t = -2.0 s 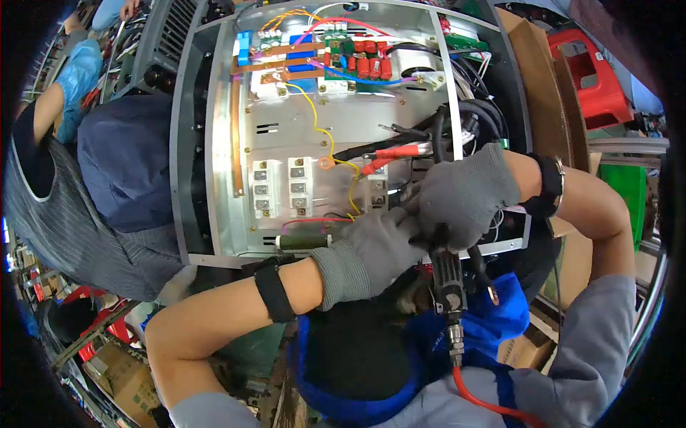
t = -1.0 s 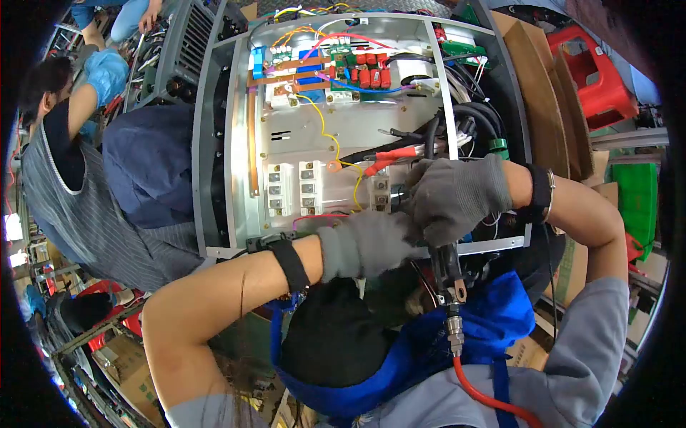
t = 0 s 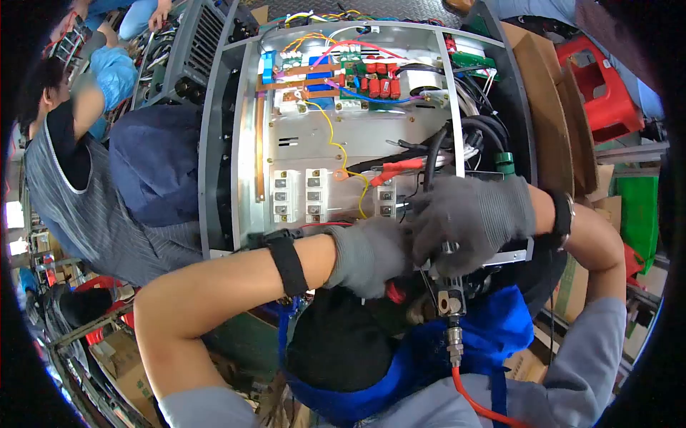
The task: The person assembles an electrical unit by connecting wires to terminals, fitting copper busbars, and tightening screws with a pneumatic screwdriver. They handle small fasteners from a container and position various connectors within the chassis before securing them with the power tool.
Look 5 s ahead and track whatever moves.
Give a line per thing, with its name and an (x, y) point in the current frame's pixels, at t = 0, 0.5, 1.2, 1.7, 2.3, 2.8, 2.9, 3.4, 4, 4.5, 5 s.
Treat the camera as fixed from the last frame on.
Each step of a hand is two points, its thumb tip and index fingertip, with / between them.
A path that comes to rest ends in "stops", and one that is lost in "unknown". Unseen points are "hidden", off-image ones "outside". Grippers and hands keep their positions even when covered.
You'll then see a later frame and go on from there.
thin red wire: (394, 292) (369, 223) (371, 203) (384, 194) (398, 201) (399, 197) (397, 195) (394, 193) (379, 118) (381, 124) (357, 133)
thick black cable with copper lug: (430, 184) (416, 200) stops
left hand: (379, 277)/(393, 266) (374, 209)/(376, 207) (362, 204)/(369, 193) (376, 189)/(384, 185) (385, 185)/(387, 178) (384, 205)/(389, 188) (389, 207)/(390, 191) (380, 193)/(389, 195) outside (306, 57)/(311, 60) (302, 65)/(305, 63)
right hand: (439, 269)/(438, 255) (382, 236)/(381, 216) (380, 205)/(383, 199) (400, 187)/(404, 181) (414, 200)/(429, 203) (405, 179)/(418, 196) (403, 171)/(414, 193) (412, 166)/(404, 155) outside (326, 65)/(320, 66) (321, 70)/(323, 65)

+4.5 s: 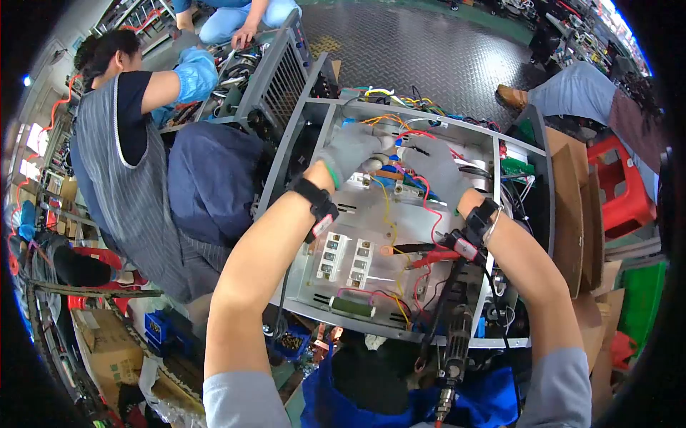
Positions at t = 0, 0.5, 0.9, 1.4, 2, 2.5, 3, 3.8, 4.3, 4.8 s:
thin red wire: (437, 217) (412, 219) (411, 220) (409, 222) (408, 222) (403, 222) hidden hidden hidden hidden
left hand: (390, 143)/(392, 145) (378, 143)/(380, 141) (380, 145)/(382, 141) (378, 149)/(387, 145) (382, 144)/(382, 138) (382, 146)/(382, 145) (370, 144)/(371, 140) (352, 127)/(354, 118) (255, 299)/(253, 293) (289, 358)/(287, 357)
right hand: (406, 155)/(399, 153) (395, 154)/(397, 149) (396, 153)/(397, 148) (396, 149)/(397, 147) (399, 156)/(394, 149) (541, 218)/(541, 174) (613, 333)/(618, 324) (492, 389)/(489, 391) (612, 307)/(615, 295) (468, 273)/(459, 263)

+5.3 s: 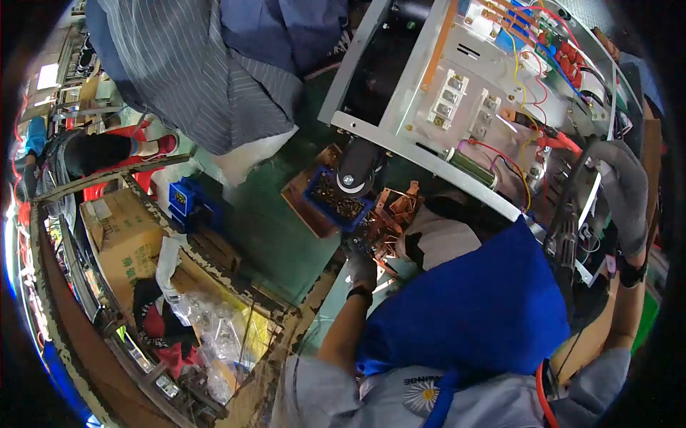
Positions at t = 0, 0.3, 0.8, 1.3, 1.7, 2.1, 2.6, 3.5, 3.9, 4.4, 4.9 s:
left hand: (368, 252)/(350, 238) (362, 236)/(354, 235) (364, 237)/(359, 229) (367, 254)/(365, 251) (534, 165)/(530, 148) (532, 22)/(527, 20) (503, 16)/(508, 14) (499, 18)/(496, 14) (498, 15)/(498, 13) (501, 18)/(497, 10) (503, 24)/(504, 18)
right hand: (606, 170)/(599, 156) (608, 171)/(605, 157) (627, 176)/(625, 158) (615, 155)/(608, 143) (530, 85)/(494, 101) (575, 100)/(544, 87) (586, 116)/(563, 100) (597, 110)/(571, 90) stops

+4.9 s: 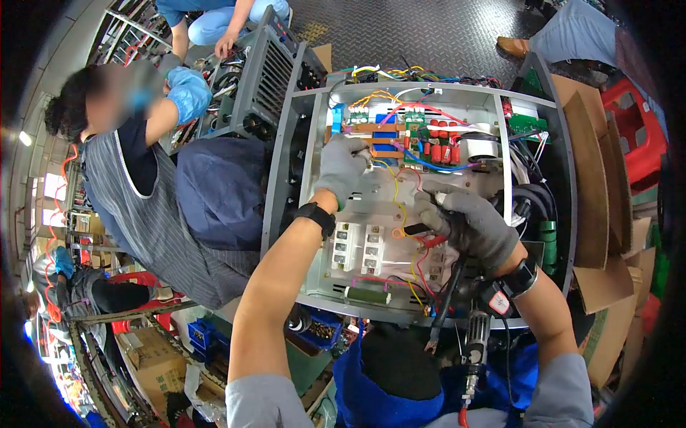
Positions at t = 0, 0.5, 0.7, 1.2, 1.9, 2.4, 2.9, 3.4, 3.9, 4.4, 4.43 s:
left hand: (366, 157)/(366, 149) (365, 154)/(365, 149) (363, 155)/(363, 149) (364, 154)/(364, 147) (362, 155)/(360, 151) (362, 153)/(362, 147) (361, 143)/(363, 133) (375, 137)/(381, 127) (373, 122)/(376, 121) (377, 127)/(376, 122) (378, 127)/(377, 122)
right hand: (448, 198)/(426, 189) (454, 197)/(431, 186) (455, 197)/(433, 186) (456, 193)/(433, 184) (460, 185)/(433, 176) (431, 151)/(408, 141) (399, 147)/(393, 163) (410, 138)/(395, 156) (447, 150)/(426, 163) (451, 157)/(427, 167) (451, 157)/(428, 168)

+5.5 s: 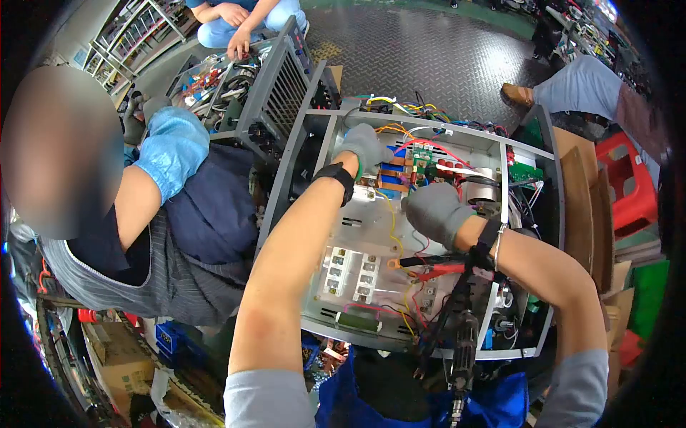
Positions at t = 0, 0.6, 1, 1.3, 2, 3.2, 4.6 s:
thin red wire: (420, 240) (403, 225) (404, 229) (411, 226) (411, 228) (405, 226) (407, 234)
left hand: (388, 156)/(369, 153) (379, 155)/(380, 148) (381, 156)/(385, 150) (379, 154)/(383, 148) (385, 159)/(389, 154) stops
right hand: (415, 213)/(415, 211) (399, 166)/(406, 167) (396, 164)/(405, 165) (399, 165)/(406, 165) (401, 167)/(405, 164) (468, 254)/(469, 233) (408, 172)/(414, 170)

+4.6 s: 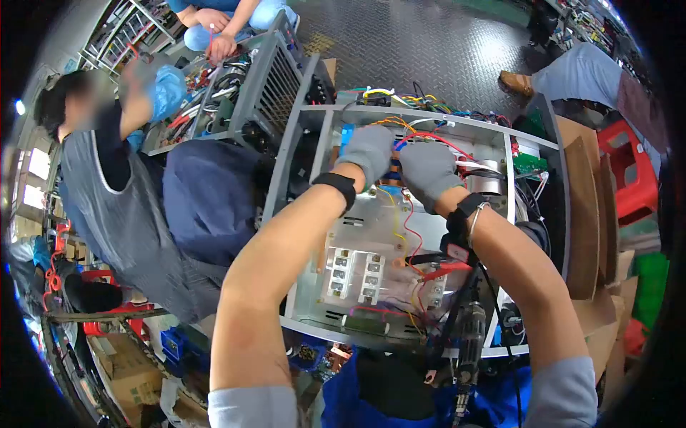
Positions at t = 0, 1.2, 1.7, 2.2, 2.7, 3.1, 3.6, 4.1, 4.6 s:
thin red wire: (412, 231) (413, 268) (413, 268) hidden hidden hidden hidden hidden hidden
left hand: (388, 153)/(385, 150) (427, 224)/(422, 207) (407, 197)/(417, 203) (411, 205)/(408, 200) (416, 209)/(416, 203) (417, 207)/(416, 207) stops
right hand: (410, 167)/(416, 164) (423, 171)/(393, 197) (428, 203)/(416, 189) (408, 168)/(403, 160) (410, 168)/(407, 161) (409, 164)/(409, 162) (409, 166)/(408, 161) stops

